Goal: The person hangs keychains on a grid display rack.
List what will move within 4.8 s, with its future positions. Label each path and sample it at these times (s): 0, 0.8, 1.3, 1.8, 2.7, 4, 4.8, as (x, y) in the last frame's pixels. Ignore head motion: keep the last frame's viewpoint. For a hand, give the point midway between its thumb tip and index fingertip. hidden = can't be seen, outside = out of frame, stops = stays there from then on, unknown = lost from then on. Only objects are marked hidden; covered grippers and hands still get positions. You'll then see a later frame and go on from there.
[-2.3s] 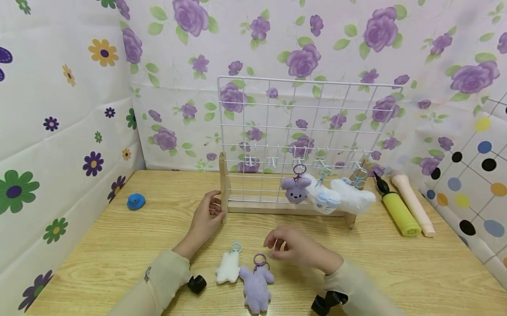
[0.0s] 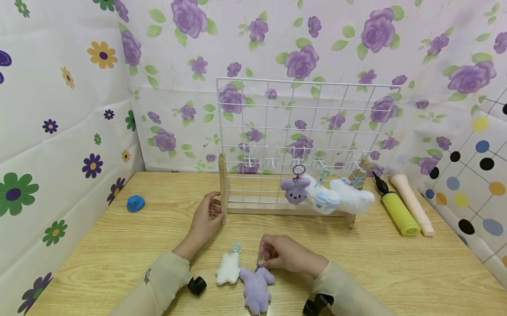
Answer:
purple full-body plush keychain: (257, 289) (259, 286) (266, 274) (278, 246) (277, 211) (269, 193) (270, 191)
right hand: (260, 257) (264, 251) (270, 241) (276, 223) (276, 188) (271, 168) (271, 165)

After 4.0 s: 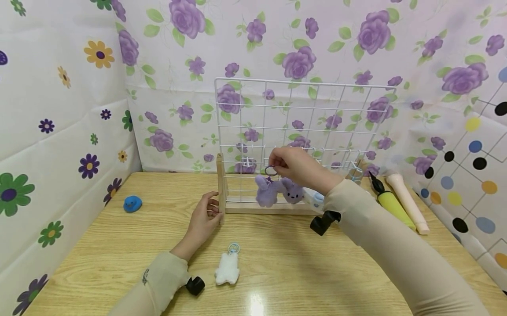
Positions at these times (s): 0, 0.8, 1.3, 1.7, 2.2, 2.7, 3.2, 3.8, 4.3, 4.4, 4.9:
right hand: (269, 168) (269, 165) (271, 166) (267, 180) (260, 200) (252, 221) (242, 236) (234, 243) (232, 247) stops

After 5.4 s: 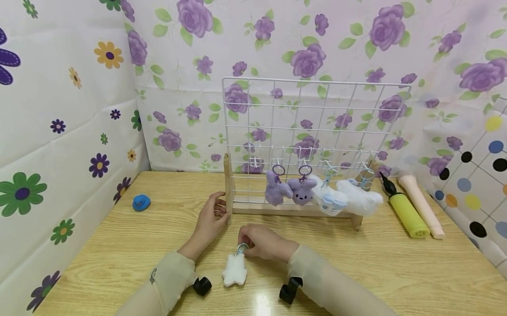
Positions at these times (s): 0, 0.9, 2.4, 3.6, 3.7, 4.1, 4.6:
small white plush keychain: (234, 269) (236, 270) (271, 227) (259, 194) (260, 192) stops
right hand: (240, 247) (248, 241) (272, 201) (259, 168) (259, 167) (257, 165) (255, 165)

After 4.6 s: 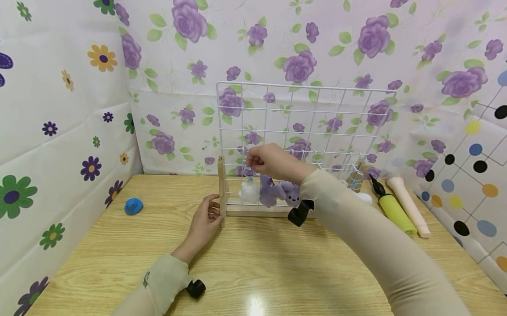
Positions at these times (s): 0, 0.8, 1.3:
right hand: (249, 168) (248, 162) (257, 161)

